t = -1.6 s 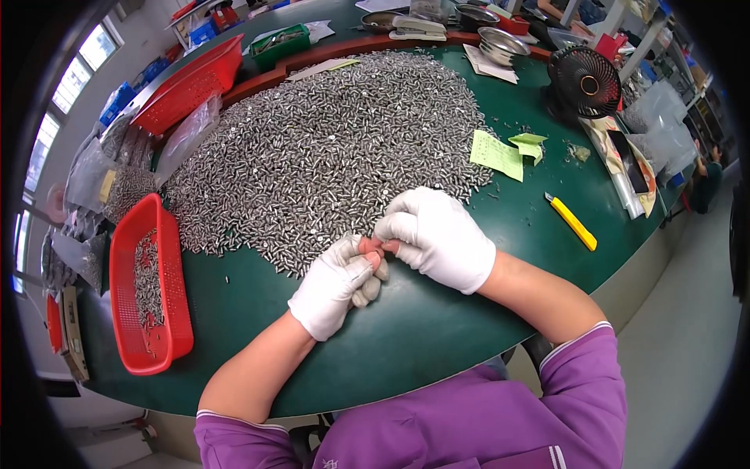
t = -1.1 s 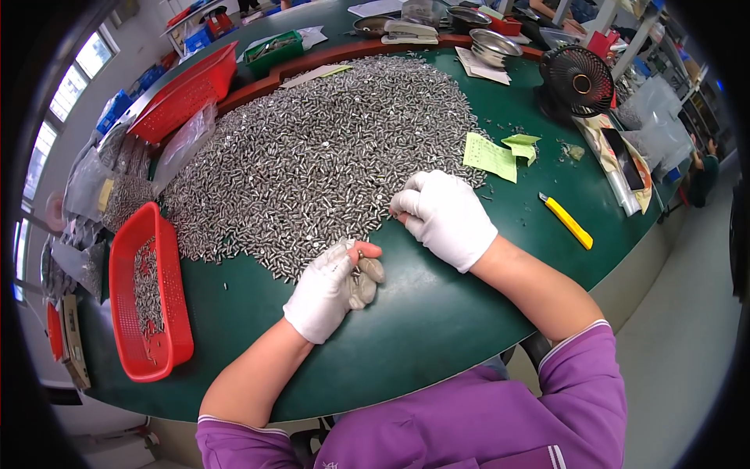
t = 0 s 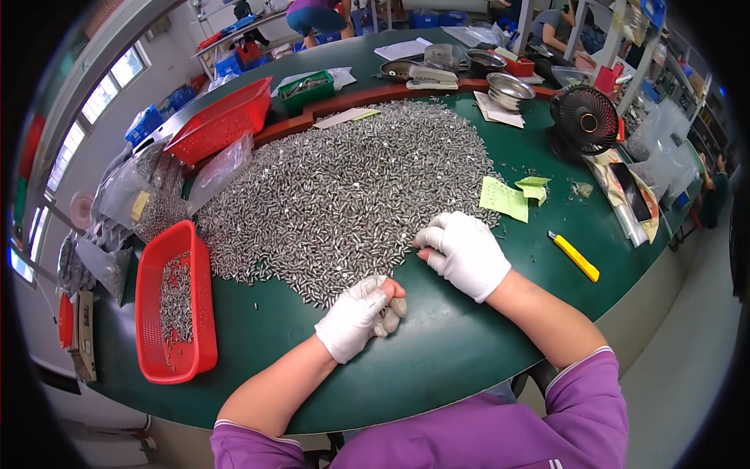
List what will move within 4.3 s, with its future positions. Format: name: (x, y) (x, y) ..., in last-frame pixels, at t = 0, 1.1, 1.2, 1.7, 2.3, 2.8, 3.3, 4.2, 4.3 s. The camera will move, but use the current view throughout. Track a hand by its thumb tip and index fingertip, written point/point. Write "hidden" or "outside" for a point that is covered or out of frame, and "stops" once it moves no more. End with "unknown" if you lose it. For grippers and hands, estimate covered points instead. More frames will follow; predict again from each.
right hand: (422, 257)/(421, 248) (424, 257)/(429, 252) (424, 258)/(429, 252) (422, 256)/(428, 249) (422, 263)/(423, 257) (408, 285)/(402, 277) (431, 250)/(432, 244) (445, 254)/(443, 252) (450, 249)/(452, 247)

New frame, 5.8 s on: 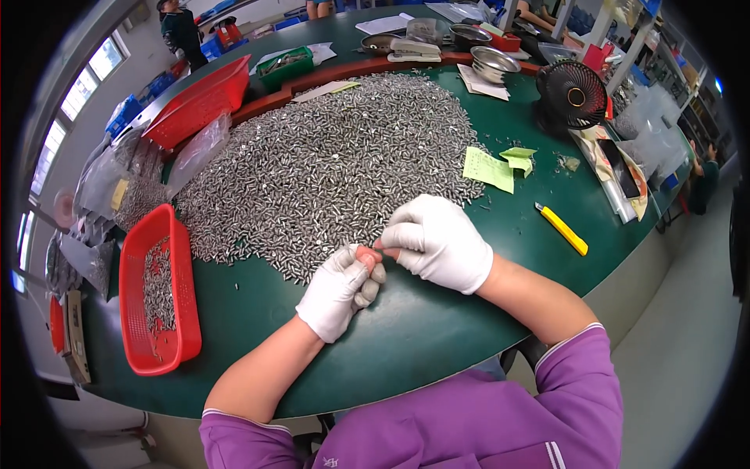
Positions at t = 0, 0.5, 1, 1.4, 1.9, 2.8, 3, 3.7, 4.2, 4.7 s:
left hand: (370, 257)/(377, 260) (355, 243)/(375, 250) (376, 258)/(380, 255) (364, 253)/(378, 254) (367, 253)/(374, 253) (364, 251)/(376, 262) (363, 253)/(377, 265) (366, 254)/(376, 256) (367, 256)/(377, 263) (360, 249)/(371, 252)
right hand: (391, 253)/(387, 243) (393, 236)/(394, 231) (381, 260)/(382, 249) (403, 217)/(402, 210) (396, 234)/(399, 227) (400, 223)/(397, 214) (399, 222)/(398, 215) (389, 244)/(391, 232) (391, 236)/(386, 224) (393, 244)/(398, 232)

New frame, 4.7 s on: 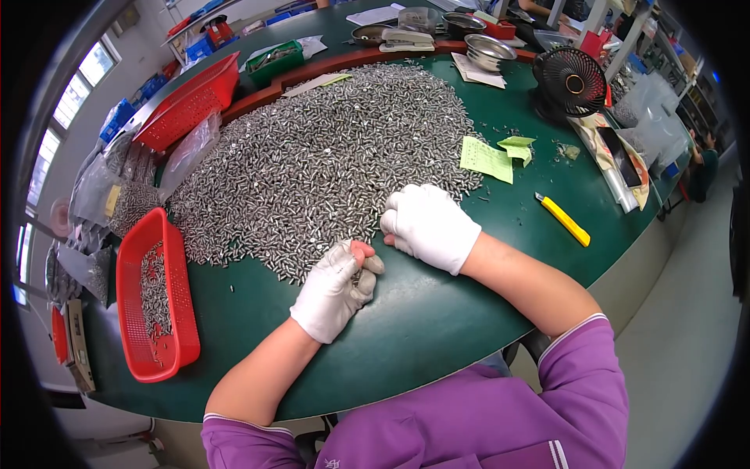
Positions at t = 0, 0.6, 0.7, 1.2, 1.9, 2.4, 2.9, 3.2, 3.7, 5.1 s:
left hand: (355, 247)/(367, 250) (355, 248)/(367, 259) (355, 247)/(368, 258) (369, 254)/(374, 262) (356, 248)/(374, 254) (355, 249)/(365, 255) (360, 252)/(372, 261) (357, 248)/(374, 259) (366, 255)/(377, 260) (354, 245)/(373, 257)
right hand: (389, 240)/(394, 227) (390, 231)/(382, 227) (391, 231)/(385, 226) (381, 260)/(375, 251) (390, 228)/(388, 221) (384, 250)/(390, 235) (380, 251)/(379, 235) (385, 242)/(383, 231) (380, 255)/(373, 242) (387, 235)/(383, 228)

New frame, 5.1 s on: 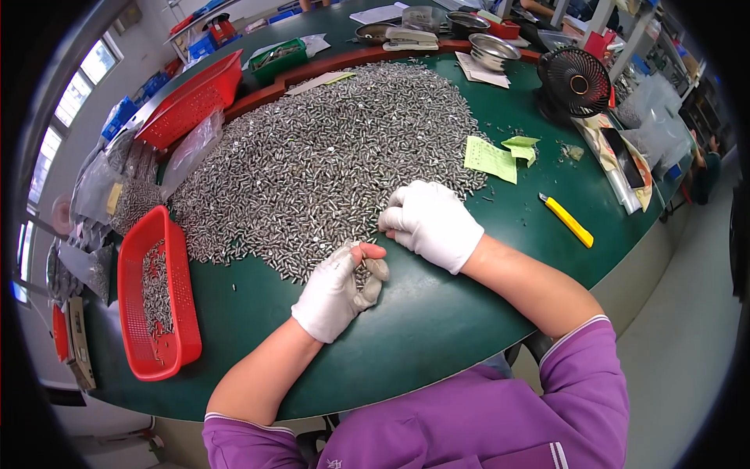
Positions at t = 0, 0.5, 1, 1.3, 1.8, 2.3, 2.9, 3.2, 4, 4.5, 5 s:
handful of small metal pins: (360, 274) (360, 280) (358, 276) (359, 275) (358, 271) (354, 271) (349, 271) (347, 278) (342, 298) stops
left hand: (358, 244)/(377, 256) (362, 251)/(373, 252) (356, 246)/(371, 256) (358, 246)/(370, 257) (354, 243)/(370, 250) (369, 252)/(374, 250) (343, 243)/(359, 248) (353, 270)/(359, 260) (342, 273)/(357, 273) (361, 283)/(362, 279) (337, 270)/(355, 281)
right hand: (391, 234)/(387, 227) (385, 242)/(386, 230) (390, 231)/(382, 219) (390, 233)/(386, 224) (393, 227)/(389, 218) (381, 254)/(380, 241) (383, 228)/(379, 223) (371, 244)/(371, 235) (382, 241)/(380, 235) (368, 283)/(362, 270) (377, 237)/(373, 230)

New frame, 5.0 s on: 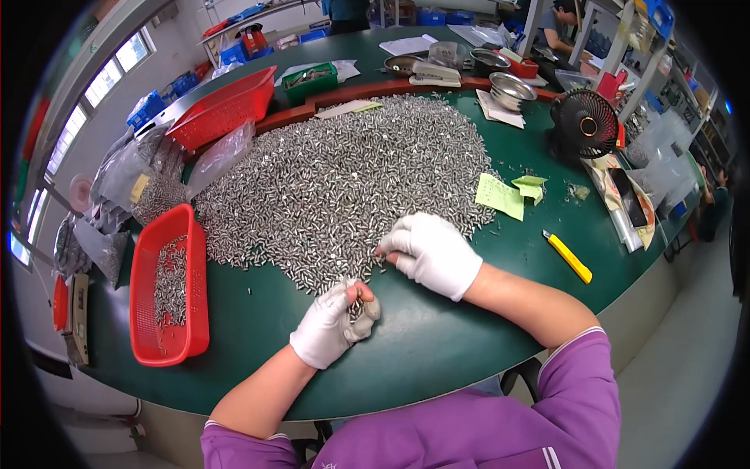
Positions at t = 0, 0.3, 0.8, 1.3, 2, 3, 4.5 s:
left hand: (351, 285)/(365, 297) (343, 278)/(364, 282) (360, 293)/(372, 291) (352, 281)/(363, 291) (376, 304)/(375, 302) (370, 297)/(374, 296) (342, 280)/(351, 287)
right hand: (389, 259)/(386, 253) (393, 264)/(387, 259) (383, 278)/(381, 269) (439, 320)/(421, 308) (391, 298)/(382, 288) (379, 292)/(377, 281) (380, 283)/(384, 273)

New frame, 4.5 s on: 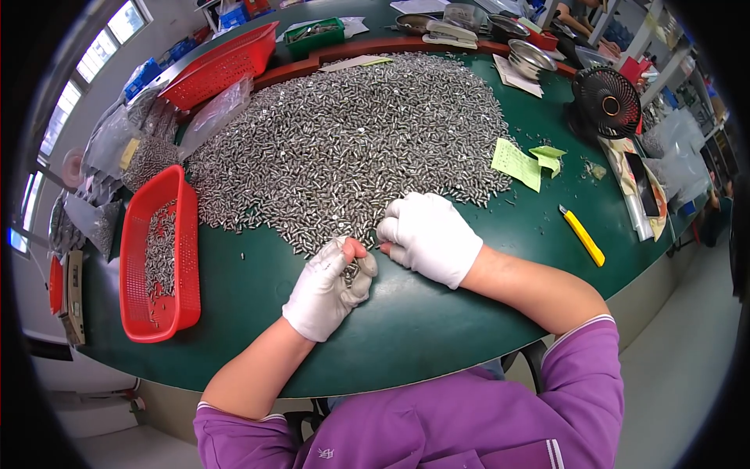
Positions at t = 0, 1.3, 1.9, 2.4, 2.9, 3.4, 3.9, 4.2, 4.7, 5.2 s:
handful of small metal pins: (349, 272) (358, 281) (358, 279) (358, 287) (359, 285) (360, 284) (361, 282) (359, 282) (358, 281) (360, 274)
left hand: (345, 245)/(355, 253) (361, 260)/(368, 261) (360, 255)/(372, 258) (364, 264)/(376, 261) (374, 273)/(380, 266) (373, 269)/(379, 265) (359, 257)/(378, 260) (362, 258)/(372, 264) (361, 257)/(372, 262) (359, 253)/(368, 258)
right hand: (386, 249)/(391, 238) (377, 257)/(372, 240) (390, 237)/(395, 229) (380, 269)/(376, 255) (379, 270)/(376, 259) (380, 267)/(376, 256) (393, 236)/(385, 224) (396, 234)/(392, 225) (396, 227)/(397, 219) (396, 224)/(398, 217)

